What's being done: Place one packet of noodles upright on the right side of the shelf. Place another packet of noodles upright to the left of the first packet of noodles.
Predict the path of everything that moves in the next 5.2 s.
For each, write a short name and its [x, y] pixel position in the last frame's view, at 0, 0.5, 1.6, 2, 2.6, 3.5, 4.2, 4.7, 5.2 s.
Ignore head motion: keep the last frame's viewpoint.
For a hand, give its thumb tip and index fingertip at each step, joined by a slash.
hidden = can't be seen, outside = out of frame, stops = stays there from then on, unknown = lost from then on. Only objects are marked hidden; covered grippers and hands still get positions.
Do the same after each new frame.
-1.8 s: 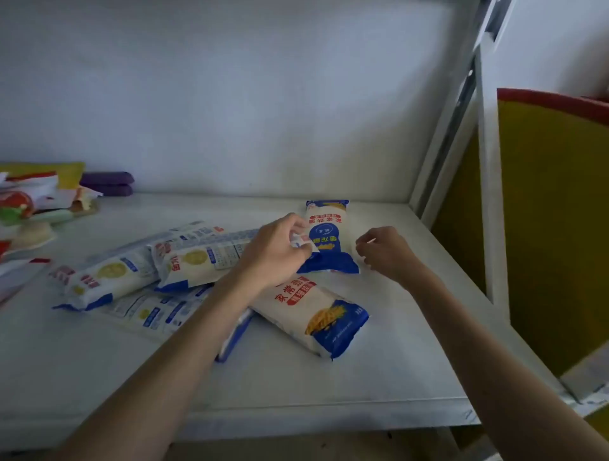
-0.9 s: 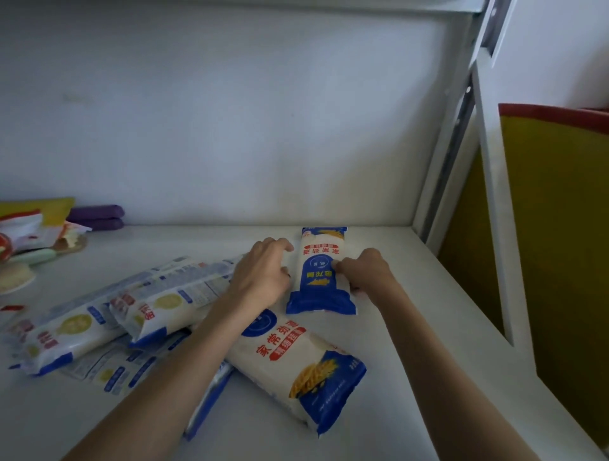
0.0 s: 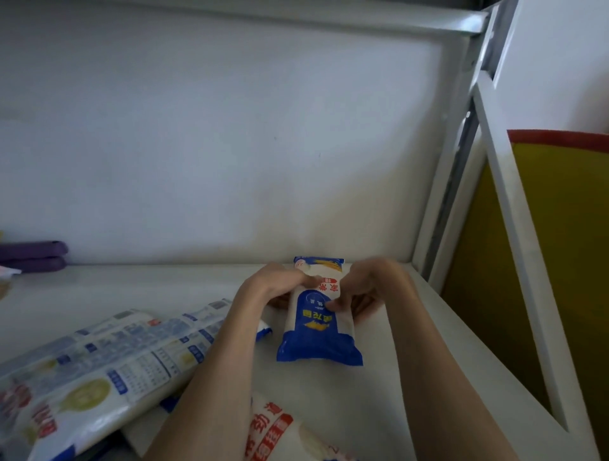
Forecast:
blue and white noodle packet: [319, 302] [327, 267] [336, 217] [338, 217] [330, 220] stops
blue and white noodle packet: [141, 371] [141, 371] [141, 371] [141, 371] [141, 371] [195, 349] [221, 328] [255, 285] [273, 258]
left hand: [322, 281]/[306, 283] [324, 262]/[315, 244] [329, 267]/[310, 254] [317, 252]/[309, 251] [310, 287]/[303, 271] [180, 343]/[159, 357] [186, 357]/[189, 339] [231, 310]/[230, 287] [262, 304]/[250, 271]
right hand: [329, 309]/[342, 309] [339, 274]/[343, 267] [343, 250]/[351, 245] [344, 256]/[347, 259] [329, 304]/[328, 304] [202, 344]/[244, 322] [225, 324]/[252, 282] [269, 287]/[279, 266] [280, 330]/[281, 317]

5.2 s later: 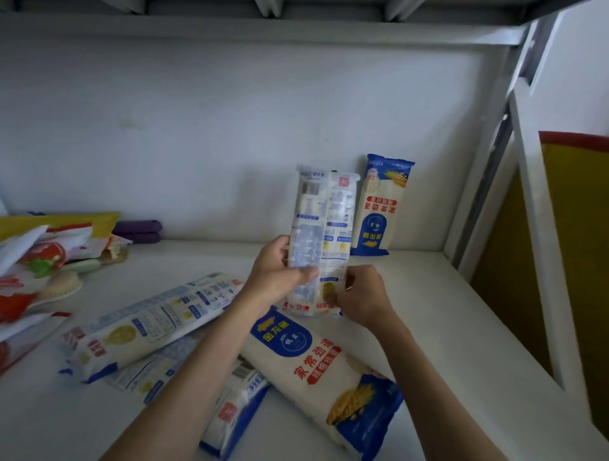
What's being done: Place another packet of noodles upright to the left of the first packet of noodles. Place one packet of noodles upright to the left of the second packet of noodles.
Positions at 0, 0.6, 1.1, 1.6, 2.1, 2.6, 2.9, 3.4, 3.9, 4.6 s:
blue and white noodle packet: [380, 206] [380, 206] [380, 206] [373, 205] [375, 206] [375, 208] [367, 207] [371, 208] [373, 207] [377, 207]
blue and white noodle packet: [322, 240] [328, 214] [326, 210] [328, 205] stops
left hand: [318, 271]/[309, 247] [323, 234]/[321, 218] [327, 260]/[315, 242] [322, 247]/[316, 233] [320, 245]/[306, 235] [333, 238]/[309, 228] [330, 240]/[309, 229] [322, 239]/[307, 230] [321, 242]/[306, 233] [294, 286]/[290, 273]
right hand: [329, 294]/[330, 285] [337, 252]/[339, 238] [338, 247]/[350, 243] [345, 238]/[381, 230] [356, 252]/[390, 225] [351, 246]/[389, 224] [351, 244]/[378, 222] [357, 227]/[385, 212] [355, 233]/[395, 218] [328, 307]/[333, 313]

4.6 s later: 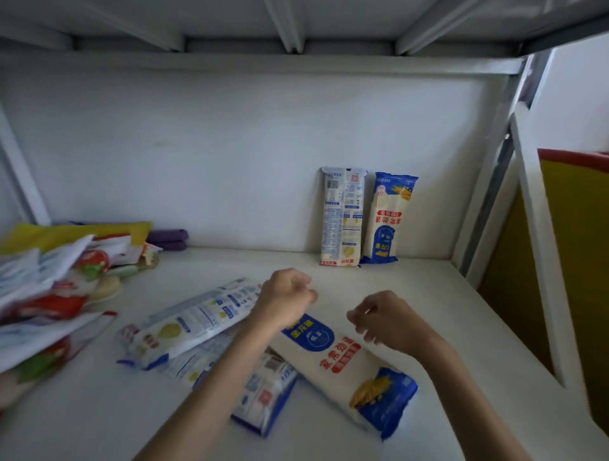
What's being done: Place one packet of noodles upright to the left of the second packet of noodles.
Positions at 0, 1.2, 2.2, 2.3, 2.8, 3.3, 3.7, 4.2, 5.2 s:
blue and white noodle packet: [335, 356] [336, 313] [313, 257] [309, 250] [294, 222] [299, 218] stops
left hand: [316, 291]/[311, 279] [321, 282]/[315, 288] [312, 281]/[304, 266] [310, 287]/[300, 269] [290, 260]/[280, 248] [293, 255]/[279, 244] stops
right hand: [346, 310]/[350, 316] [348, 293]/[360, 301] [319, 297]/[324, 285] [314, 288]/[320, 275] [298, 261]/[304, 251] [306, 259]/[315, 248] [302, 259]/[307, 250] [368, 234]/[398, 227] [361, 247]/[394, 212]

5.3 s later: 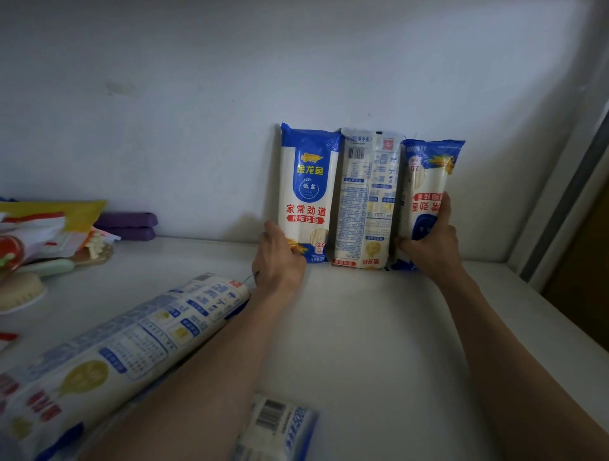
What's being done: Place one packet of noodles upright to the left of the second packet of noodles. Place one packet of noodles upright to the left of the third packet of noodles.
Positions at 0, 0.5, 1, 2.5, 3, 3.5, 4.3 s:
blue and white noodle packet: [124, 354] [124, 354] [124, 354] [198, 228] [216, 208] [217, 201] [222, 194]
left hand: [298, 249]/[278, 232] [304, 257]/[280, 228] [136, 315]/[132, 297] [199, 256]/[199, 248] [238, 245]/[218, 236] [231, 232]/[217, 227] [226, 240]/[225, 233]
right hand: [390, 241]/[442, 194] [402, 243]/[444, 207] [276, 330]/[280, 335] [228, 215]/[237, 202] [247, 207]/[252, 184] [245, 241]/[261, 225] [235, 240]/[252, 241]

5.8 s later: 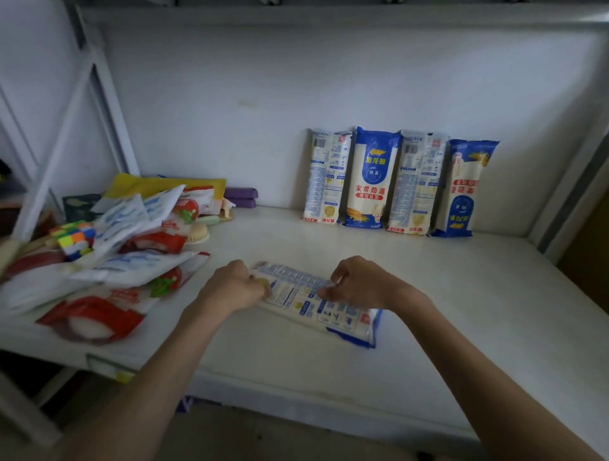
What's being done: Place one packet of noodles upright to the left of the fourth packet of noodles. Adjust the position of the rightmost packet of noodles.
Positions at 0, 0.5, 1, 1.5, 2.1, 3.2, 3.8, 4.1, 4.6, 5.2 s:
blue and white noodle packet: [306, 299] [309, 303] [314, 305] [321, 283] [315, 242] [277, 187] [285, 177] [285, 175] [285, 174] [291, 172]
left hand: [270, 289]/[247, 277] [271, 286]/[252, 276] [270, 276]/[274, 265] [289, 239]/[281, 250] [302, 225]/[305, 225] [276, 201]/[274, 188] [278, 211]/[276, 191] [281, 203]/[277, 191] [286, 196]/[275, 191] [295, 175]/[283, 157]
right hand: [317, 291]/[331, 282] [336, 267]/[336, 287] [324, 291]/[338, 299] [332, 270]/[346, 274] [327, 274]/[332, 264] [281, 214]/[291, 208] [297, 213]/[301, 203] [298, 213]/[299, 205] [303, 211]/[302, 212] [439, 208]/[458, 205]

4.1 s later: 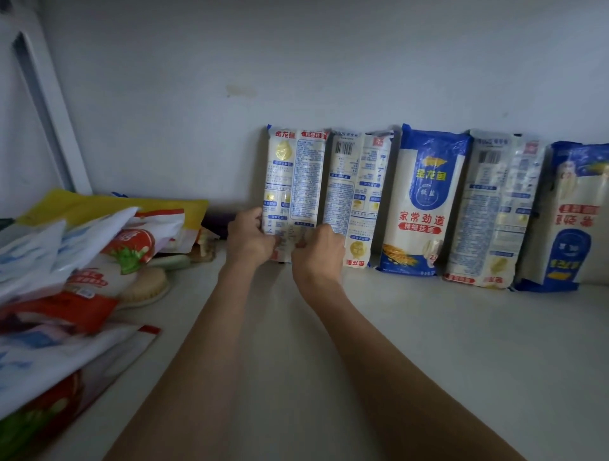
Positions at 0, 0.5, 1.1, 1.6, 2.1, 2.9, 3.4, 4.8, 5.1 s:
blue and white noodle packet: [575, 216] [575, 216] [573, 218] [560, 220] [562, 219] [564, 222] [598, 219] [528, 266] [503, 241]
blue and white noodle packet: [293, 195] [294, 192] [305, 189] [317, 186] stops
left hand: [286, 236]/[281, 218] [294, 225]/[277, 218] [310, 194]/[292, 167] [505, 225]/[483, 208] [502, 249]/[470, 224] [502, 249]/[473, 219] [499, 233]/[481, 208] [573, 299]/[532, 261] [533, 270]/[504, 240]
right hand: [312, 252]/[314, 240] [321, 251]/[319, 253] [546, 250]/[576, 246] [560, 282]/[597, 268] [577, 263]/[599, 251] [572, 258]/[585, 250] outside [602, 232]/[571, 217] outside

